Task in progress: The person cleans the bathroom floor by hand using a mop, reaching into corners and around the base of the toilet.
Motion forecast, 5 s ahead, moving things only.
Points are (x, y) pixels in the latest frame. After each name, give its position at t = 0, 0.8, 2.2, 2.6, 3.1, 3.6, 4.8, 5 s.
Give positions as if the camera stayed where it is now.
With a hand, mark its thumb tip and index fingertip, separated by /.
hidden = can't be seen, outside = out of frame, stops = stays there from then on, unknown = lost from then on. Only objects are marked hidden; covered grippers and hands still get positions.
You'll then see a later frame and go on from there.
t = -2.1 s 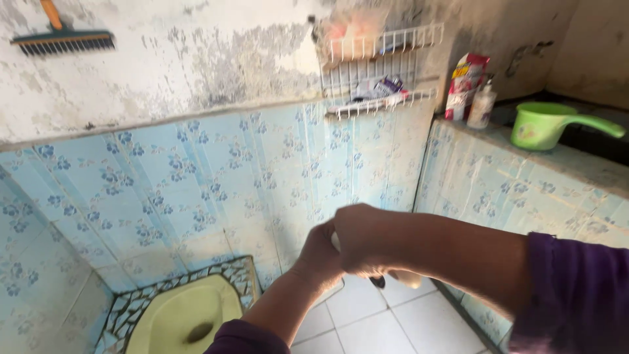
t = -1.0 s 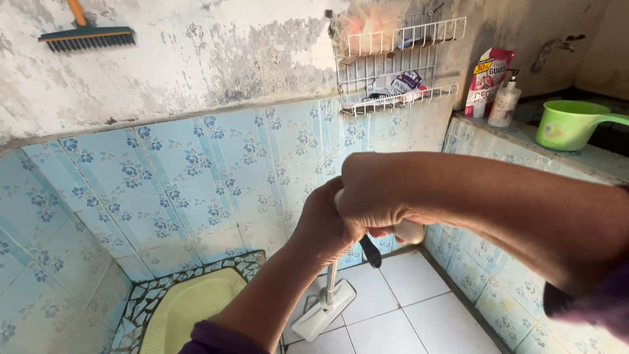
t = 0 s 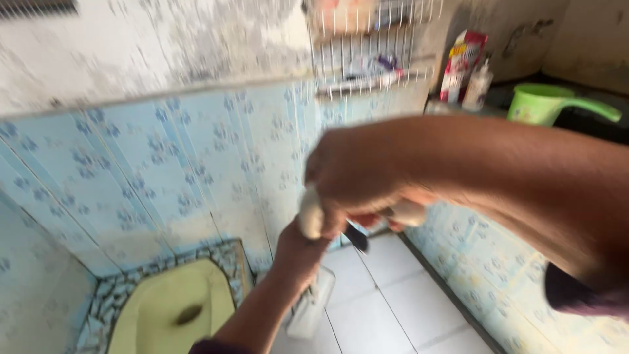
white flat spray mop: (312, 224) (328, 225) (316, 246) (350, 217) (329, 240) (373, 206) (414, 239) (416, 259)
left hand: (337, 232)/(328, 220) (352, 243)/(337, 255) (340, 255)/(335, 249) (366, 242)/(348, 249) (349, 254)/(346, 247) (385, 234)/(367, 243) (416, 250)/(408, 240) (410, 263)/(405, 263)
right hand: (324, 234)/(318, 215) (348, 221)/(349, 216) (347, 266)/(336, 245) (378, 221)/(366, 194) (373, 256)/(353, 236) (416, 191)/(414, 189) (470, 252)/(433, 230) (485, 284)/(448, 256)

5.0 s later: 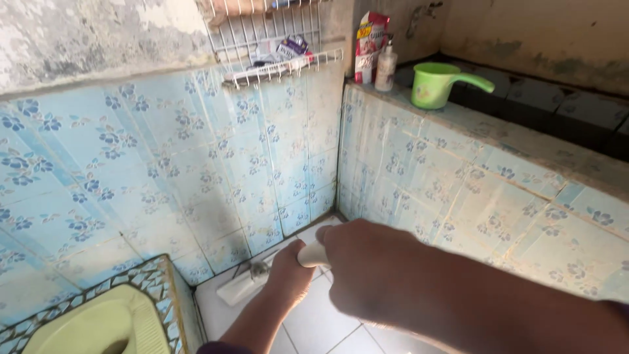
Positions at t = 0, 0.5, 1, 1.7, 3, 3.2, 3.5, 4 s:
white flat spray mop: (310, 256) (339, 223) (331, 217) (344, 209) (399, 160) (384, 188) (399, 183) (380, 172)
left hand: (317, 256)/(313, 256) (351, 235)/(342, 221) (350, 230)/(340, 199) (359, 214)/(352, 203) (421, 182)/(407, 163) (401, 199)/(396, 183) (417, 201)/(409, 186) (404, 191)/(395, 177)
right hand: (350, 281)/(322, 254) (355, 237)/(348, 231) (360, 246)/(339, 232) (373, 225)/(357, 214) (409, 170)/(395, 156) (404, 193)/(383, 186) (421, 193)/(396, 182) (388, 183)/(382, 176)

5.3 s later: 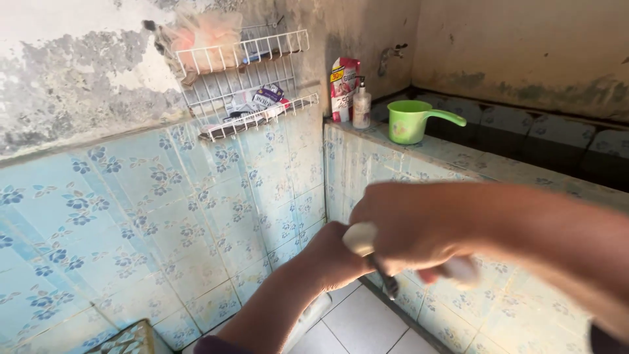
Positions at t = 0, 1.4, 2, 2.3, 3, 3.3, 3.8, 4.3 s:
white flat spray mop: (360, 239) (286, 333) outside outside outside outside outside outside
left hand: (386, 271)/(371, 255) (325, 340)/(288, 307) (245, 349)/(244, 325) outside outside/(208, 339) outside/(253, 346) outside/(220, 346) outside/(213, 344)
right hand: (391, 265)/(378, 261) outside outside outside outside outside outside outside

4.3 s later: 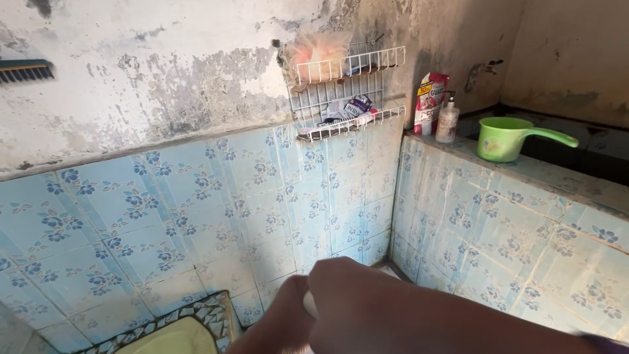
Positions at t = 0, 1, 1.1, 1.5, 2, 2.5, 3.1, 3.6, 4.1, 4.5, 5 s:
white flat spray mop: (310, 303) (334, 353) (344, 352) (290, 320) (280, 314) (287, 271) (293, 292) (294, 290) (275, 273) (281, 266) (275, 269)
left hand: (344, 316)/(342, 302) (311, 321)/(317, 297) (318, 322)/(317, 297) (328, 320)/(322, 298) (320, 322)/(316, 301) (324, 279)/(319, 266) (346, 250)/(331, 201) (345, 233)/(335, 198) (312, 221)/(289, 177) (328, 207)/(315, 172) (314, 218)/(304, 183)
right hand: (347, 339)/(338, 305) (290, 331)/(294, 319) (293, 339)/(295, 318) (304, 347)/(305, 323) (295, 346)/(297, 323) (293, 285)/(297, 277) (315, 234)/(320, 231) (312, 232)/(318, 232) (271, 214)/(273, 209) (285, 219)/(286, 218) (274, 217)/(284, 219)

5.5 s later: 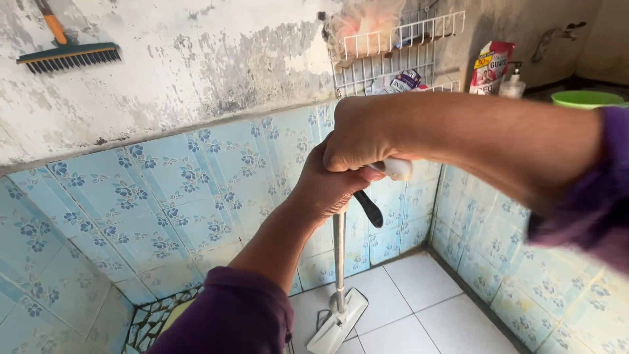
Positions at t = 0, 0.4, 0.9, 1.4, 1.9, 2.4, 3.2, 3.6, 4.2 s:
white flat spray mop: (339, 231) (329, 252) (330, 234) (319, 257) (319, 249) (313, 259) (313, 262) (329, 249) (334, 251)
left hand: (382, 175)/(370, 142) (364, 202)/(358, 176) (369, 179)/(364, 154) (347, 216)/(342, 195) (348, 211)/(342, 183) (341, 220)/(338, 194) (337, 227)/(335, 205) (365, 203)/(358, 186) (370, 211)/(363, 200)
right hand: (343, 170)/(351, 171) (324, 208)/(333, 204) (329, 172)/(341, 174) (298, 221)/(314, 207) (301, 204)/(320, 200) (292, 217)/(308, 205) (288, 237)/(302, 221) (332, 200)/(334, 197) (342, 217)/(344, 216)

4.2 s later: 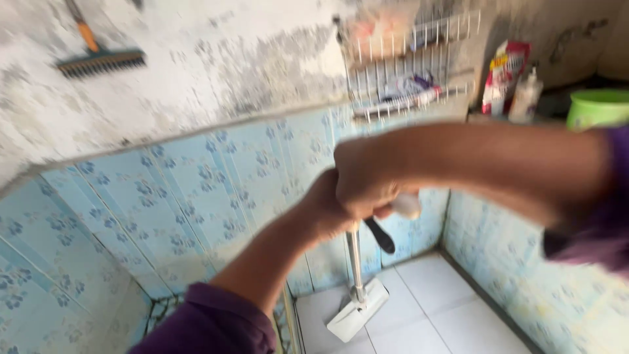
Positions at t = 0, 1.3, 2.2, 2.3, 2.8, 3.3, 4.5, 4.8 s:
white flat spray mop: (354, 246) (357, 270) (357, 277) (354, 279) (347, 255) (347, 304) (364, 268) (340, 252)
left hand: (390, 207)/(383, 197) (378, 260)/(372, 231) (371, 250)/(368, 233) (369, 252)/(368, 235) (382, 220)/(381, 214) (359, 245)/(367, 241) (399, 245)/(392, 214) (359, 217)/(361, 201)
right hand: (364, 212)/(365, 211) (340, 252)/(346, 226) (349, 255)/(349, 231) (342, 255)/(342, 238) (361, 216)/(366, 218) (330, 277)/(336, 251) (387, 232)/(371, 213) (328, 220)/(340, 208)

